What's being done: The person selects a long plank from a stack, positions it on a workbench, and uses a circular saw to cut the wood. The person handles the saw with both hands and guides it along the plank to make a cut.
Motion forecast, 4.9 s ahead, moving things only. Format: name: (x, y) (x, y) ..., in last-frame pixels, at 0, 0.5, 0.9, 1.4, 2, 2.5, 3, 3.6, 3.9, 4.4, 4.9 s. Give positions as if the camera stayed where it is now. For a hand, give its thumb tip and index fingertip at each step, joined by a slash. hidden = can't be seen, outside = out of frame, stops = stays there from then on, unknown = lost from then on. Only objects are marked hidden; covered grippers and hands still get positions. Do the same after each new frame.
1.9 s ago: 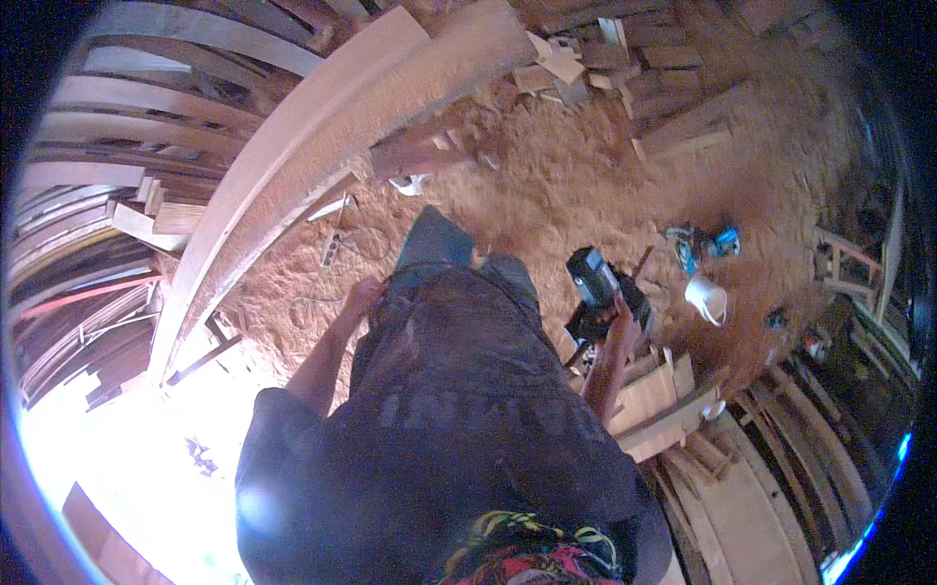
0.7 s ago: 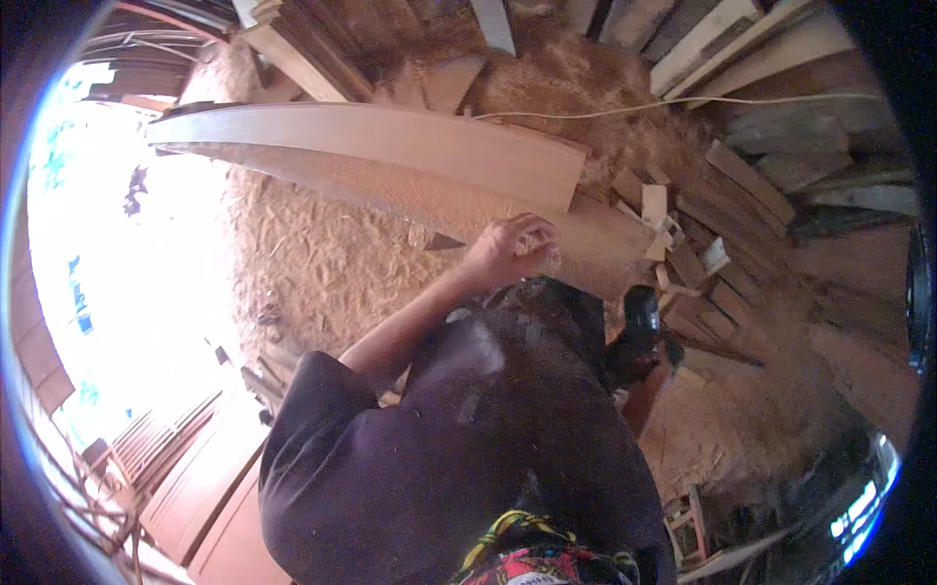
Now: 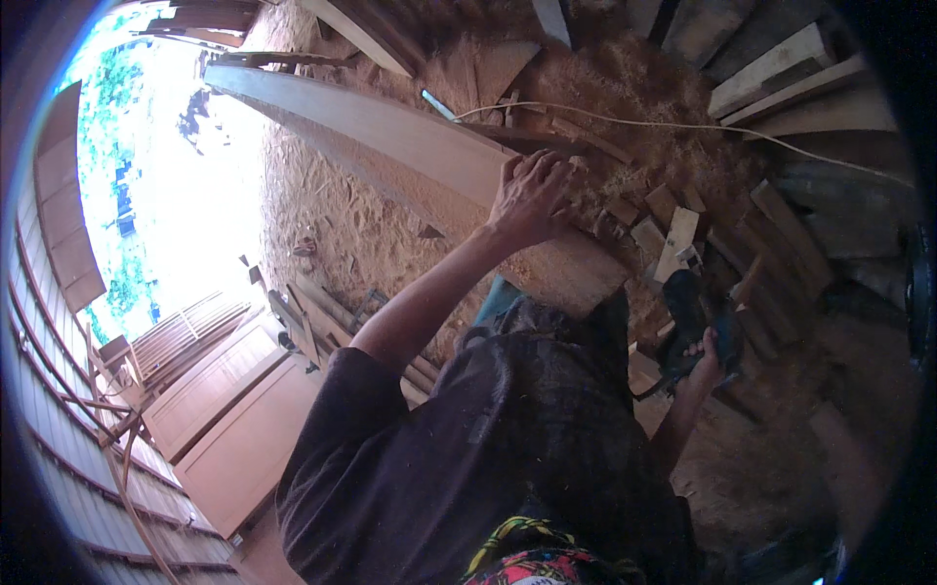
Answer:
teal circular saw with guide fence: (698, 325) (708, 297) (689, 274) (601, 266) stops
left hand: (572, 208)/(576, 169) (562, 213)/(549, 178) (518, 230)/(511, 227) (540, 238)/(527, 229) (550, 242)/(529, 242) (551, 230)/(532, 232) (561, 203)/(550, 202) (673, 255)/(671, 245) (674, 243)/(671, 236) (681, 272)/(667, 246) (677, 256)/(663, 237)
right hand: (711, 327)/(706, 330) (715, 305)/(719, 306) (684, 309)/(694, 294) (611, 315)/(616, 300) (612, 320)/(619, 301) (609, 320)/(614, 302) (597, 335)/(599, 287) (585, 330)/(584, 283) stops

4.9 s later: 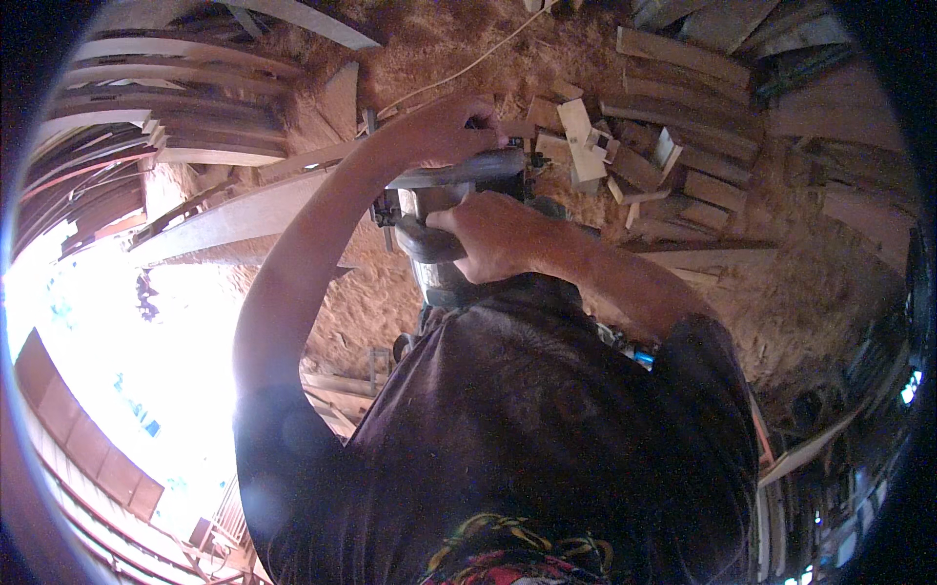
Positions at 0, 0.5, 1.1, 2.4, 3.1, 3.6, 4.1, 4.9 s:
left hand: (504, 142)/(489, 138) (499, 147)/(490, 142) (493, 125)/(489, 129) (482, 120)/(480, 127) (478, 142)/(482, 135) (483, 135)/(478, 135) (474, 126)/(477, 125) (480, 139)/(476, 137)

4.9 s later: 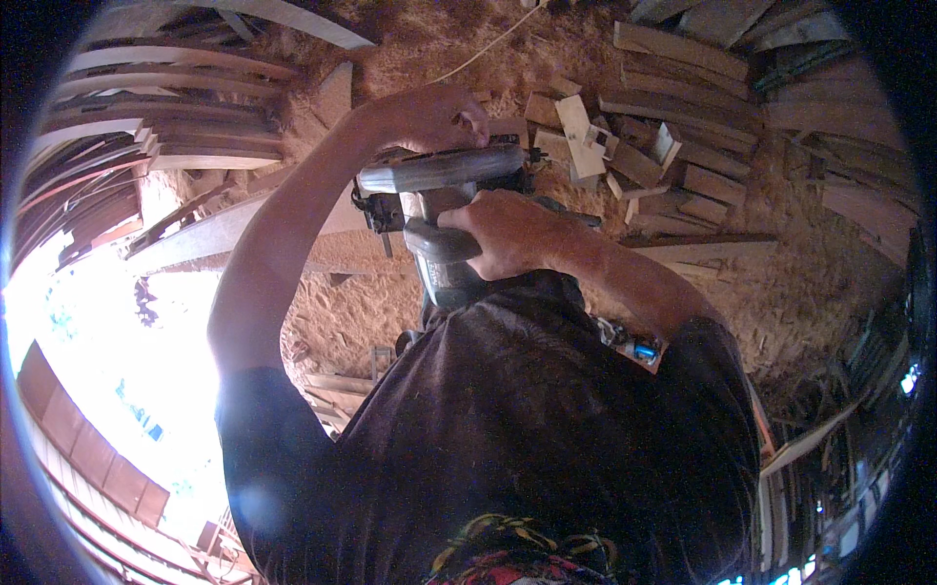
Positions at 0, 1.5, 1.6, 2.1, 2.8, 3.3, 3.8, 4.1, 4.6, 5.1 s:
left hand: (483, 142)/(478, 140) (491, 141)/(498, 132) (487, 129)/(495, 113) (514, 142)/(480, 124) (366, 150)/(376, 152) (357, 188)/(354, 189) (367, 189)/(367, 188) (371, 190)/(371, 187) (360, 206)/(369, 206) (416, 217)/(405, 220)
right hand: (472, 262)/(451, 233) (478, 247)/(464, 220) (483, 245)/(467, 215) (471, 251)/(454, 216) (476, 247)/(471, 211) (474, 245)/(472, 216) (479, 238)/(477, 215) (479, 238)/(478, 215) (475, 239)/(473, 214) (474, 248)/(473, 228)

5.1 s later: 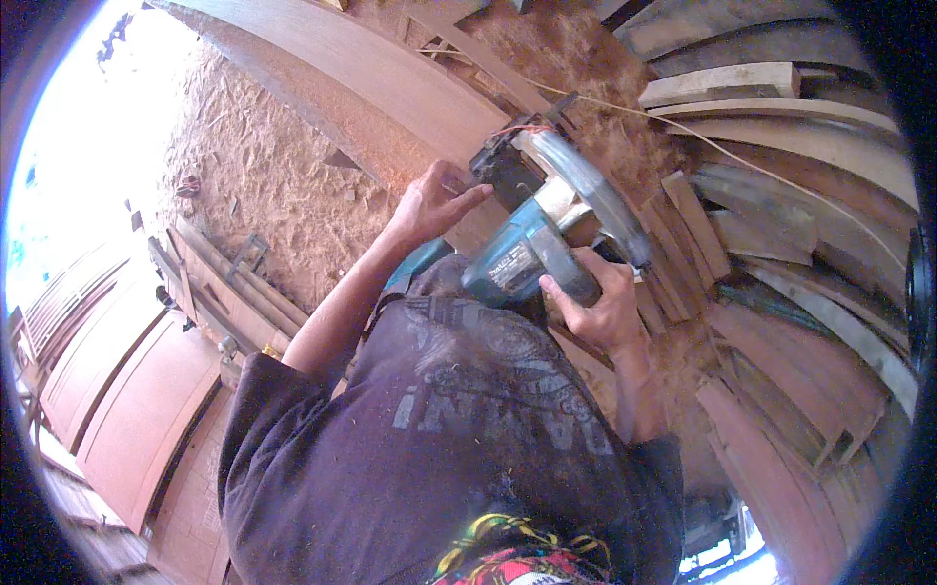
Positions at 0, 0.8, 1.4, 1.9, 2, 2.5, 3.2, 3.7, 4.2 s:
left hand: (486, 191)/(459, 177) (503, 161)/(476, 183) (504, 167)/(474, 154) (468, 178)/(464, 186) (460, 182)/(461, 194) (461, 177)/(467, 196) (467, 178)/(472, 189) (459, 181)/(466, 192) (459, 182)/(466, 190)
right hand: (547, 278)/(559, 262) (539, 276)/(553, 259) (528, 273)/(547, 259) (537, 274)/(550, 261) (538, 274)/(551, 261) stops

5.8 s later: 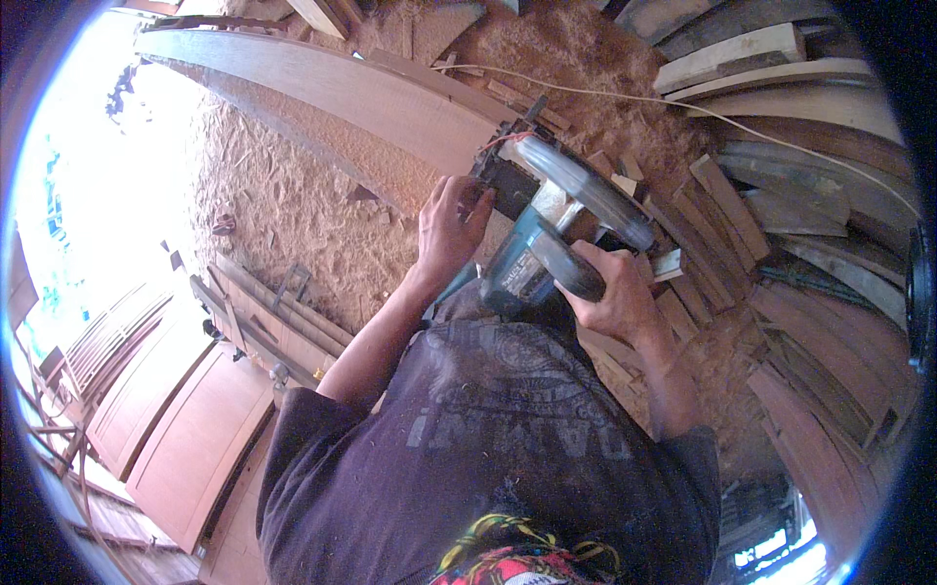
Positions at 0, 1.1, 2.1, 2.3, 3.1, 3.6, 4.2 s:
left hand: (485, 199)/(476, 185) (486, 200)/(472, 180) (493, 200)/(461, 182) (494, 200)/(462, 183) (487, 198)/(456, 183) (487, 198)/(456, 185) (498, 208)/(474, 219)

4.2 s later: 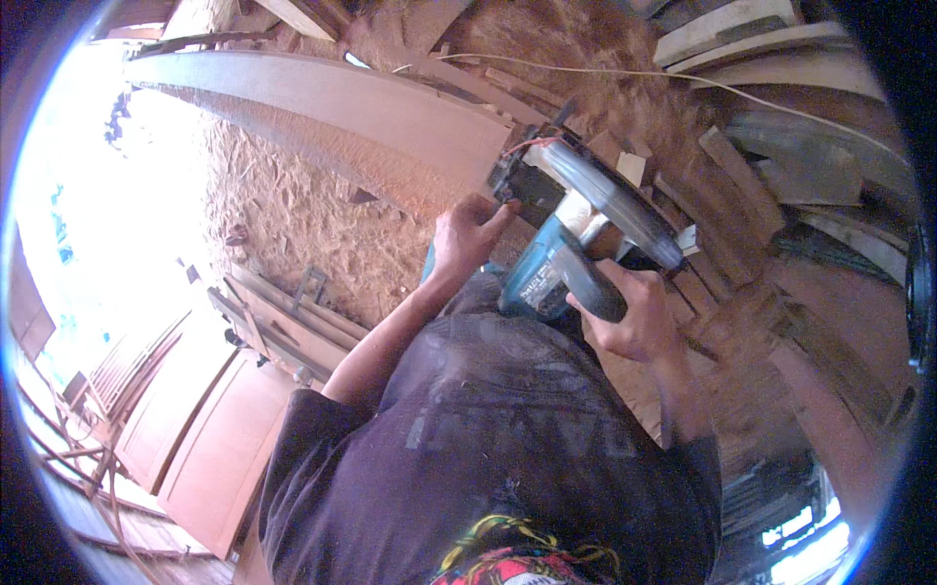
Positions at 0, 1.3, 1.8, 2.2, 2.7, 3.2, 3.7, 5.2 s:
teal circular saw with guide fence: (574, 227) (590, 233) (602, 232) (572, 225) (567, 218) (565, 217) stops
left hand: (514, 210)/(490, 222) (497, 184)/(487, 133) (412, 173)/(385, 149) (492, 217)/(446, 186) (500, 202)/(468, 189) (498, 200)/(468, 189) stops

